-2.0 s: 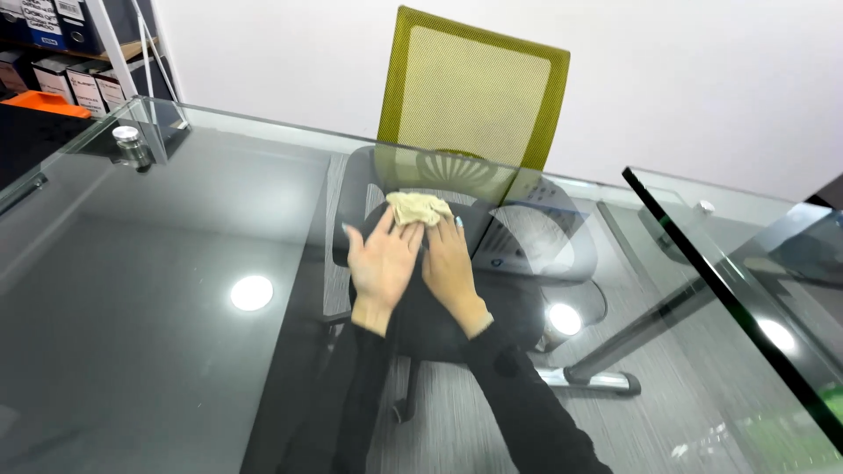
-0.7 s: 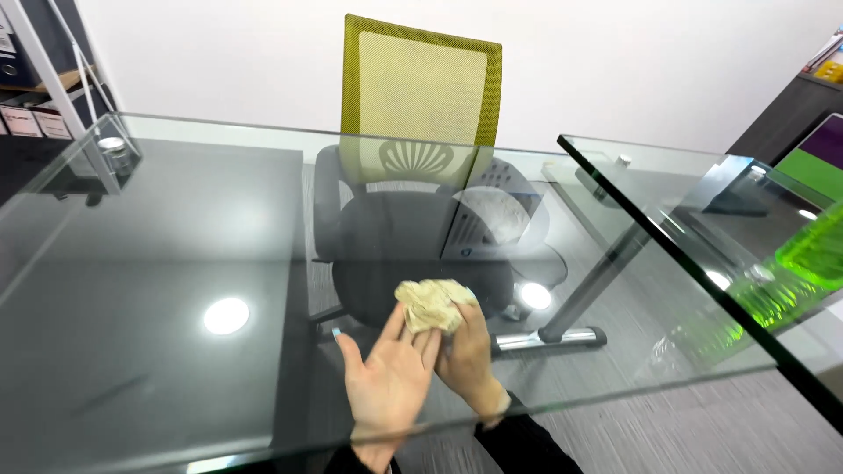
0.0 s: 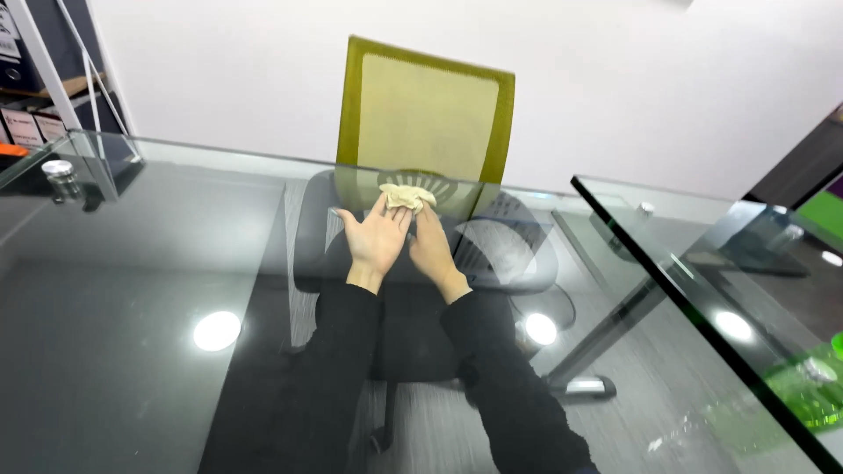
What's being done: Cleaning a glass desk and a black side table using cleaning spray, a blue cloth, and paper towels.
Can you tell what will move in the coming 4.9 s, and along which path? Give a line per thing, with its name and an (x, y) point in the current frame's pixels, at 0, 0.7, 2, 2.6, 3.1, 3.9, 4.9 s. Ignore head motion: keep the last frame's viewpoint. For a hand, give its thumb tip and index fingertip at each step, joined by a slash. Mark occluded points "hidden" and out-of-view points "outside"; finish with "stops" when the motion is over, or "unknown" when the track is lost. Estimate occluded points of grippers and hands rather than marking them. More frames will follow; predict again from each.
crumpled brown paper towel: (407, 198) (464, 386) (435, 217) (436, 373) (581, 318) (618, 403) outside
left hand: (332, 207)/(393, 190) (346, 415)/(444, 378) (327, 278)/(380, 262) (327, 345)/(382, 337) (324, 380)/(377, 374) (324, 443)/(321, 406) unknown
right hand: (412, 238)/(415, 200) (470, 438)/(483, 390) (427, 246)/(441, 206) (457, 442)/(452, 368) (583, 352)/(589, 313) (641, 451)/(644, 419) outside

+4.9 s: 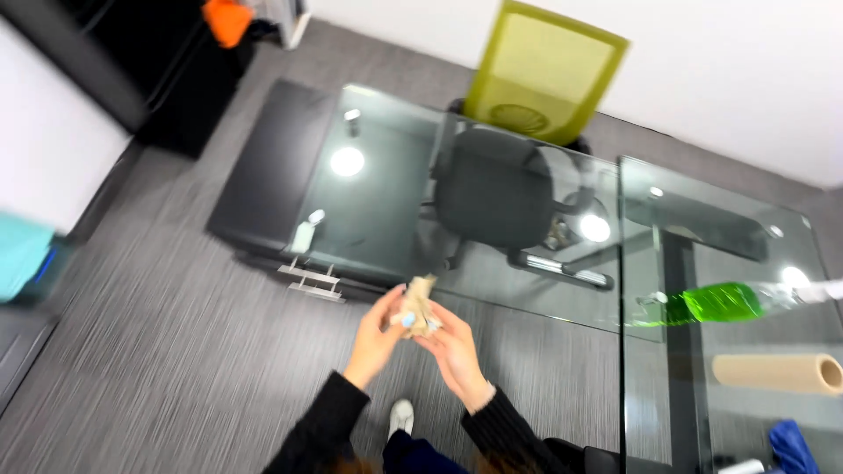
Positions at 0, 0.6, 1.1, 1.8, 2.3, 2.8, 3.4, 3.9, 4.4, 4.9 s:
crumpled brown paper towel: (418, 307) (293, 273) (245, 204) (331, 153) (396, 162) (458, 148) (533, 207) (517, 246) (497, 280) (489, 278)
left hand: (408, 318)/(403, 289) (160, 271)/(154, 261) (87, 146)/(95, 141) (247, 55)/(261, 37) (376, 36)/(387, 37) (483, 32)/(486, 42) (586, 107)/(592, 113) (597, 164)/(604, 175) (621, 221)/(619, 230) (628, 228)/(624, 234)
right hand: (434, 325)/(428, 300) (253, 256)/(240, 236) (174, 131)/(169, 116) (271, 40)/(283, 41) (385, 41)/(395, 42) (475, 39)/(490, 23) (584, 106)/(597, 101) (602, 163)/(608, 168) (588, 227)/(588, 239) (570, 229)/(569, 247)

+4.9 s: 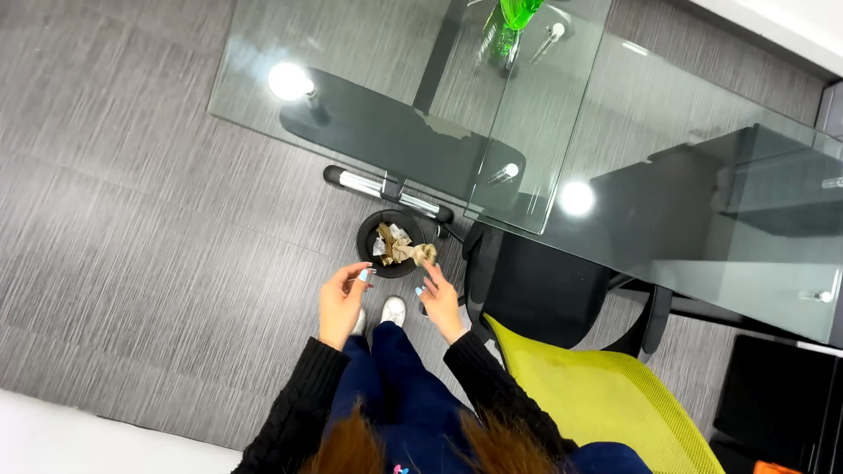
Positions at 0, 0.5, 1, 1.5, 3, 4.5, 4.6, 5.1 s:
crumpled brown paper towel: (421, 254) (405, 245) (405, 245) hidden hidden hidden hidden hidden
left hand: (365, 274)/(369, 265) (420, 283)/(427, 274) (556, 463)/(564, 459) outside outside (804, 91)/(801, 87) (791, 65)/(787, 59) (621, 18)/(615, 11)
right hand: (419, 290)/(426, 260) (447, 302)/(451, 284) outside outside outside outside/(824, 59) (812, 39)/(790, 44) outside

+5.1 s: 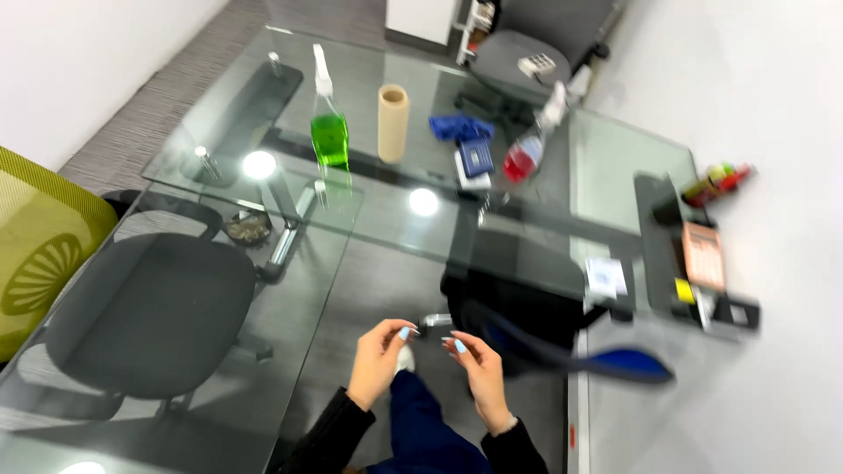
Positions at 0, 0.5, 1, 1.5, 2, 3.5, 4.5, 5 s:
flat brown paper towel sheet: hidden hidden (406, 174) (415, 184) (465, 195) (268, 321) (127, 374) (208, 453)
brown paper towel roll: (393, 124) (393, 124) (393, 144) (391, 142) (379, 149) (367, 153) stops
left hand: (405, 331)/(412, 326) (384, 166)/(384, 138) (392, 164)/(391, 160) (390, 158)/(389, 155) (376, 162)/(377, 151) outside outside outside
right hand: (460, 343)/(452, 332) (408, 162)/(411, 149) (414, 168)/(415, 168) (456, 182)/(457, 184) (489, 211)/(492, 215) (270, 359)/(256, 329) (133, 408)/(103, 403) outside

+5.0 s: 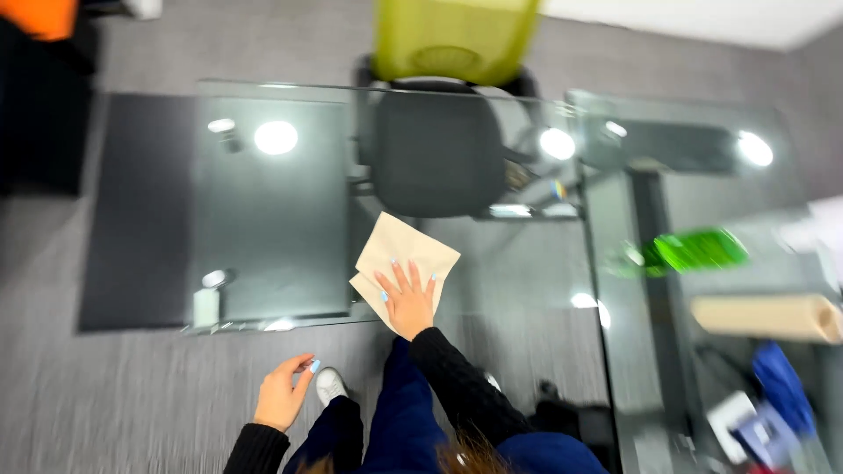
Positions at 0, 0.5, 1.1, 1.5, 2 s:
flat brown paper towel sheet: (404, 271) (557, 275) (564, 172) (565, 138) (552, 177)
left hand: (313, 366)/(312, 356) (395, 322)/(394, 313) (456, 290)/(454, 282) (450, 295)/(446, 287) (450, 291)/(445, 286)
right hand: (386, 295)/(377, 271) (541, 277)/(561, 261) (554, 179)/(567, 159) (554, 142)/(569, 124) (542, 184)/(556, 165)

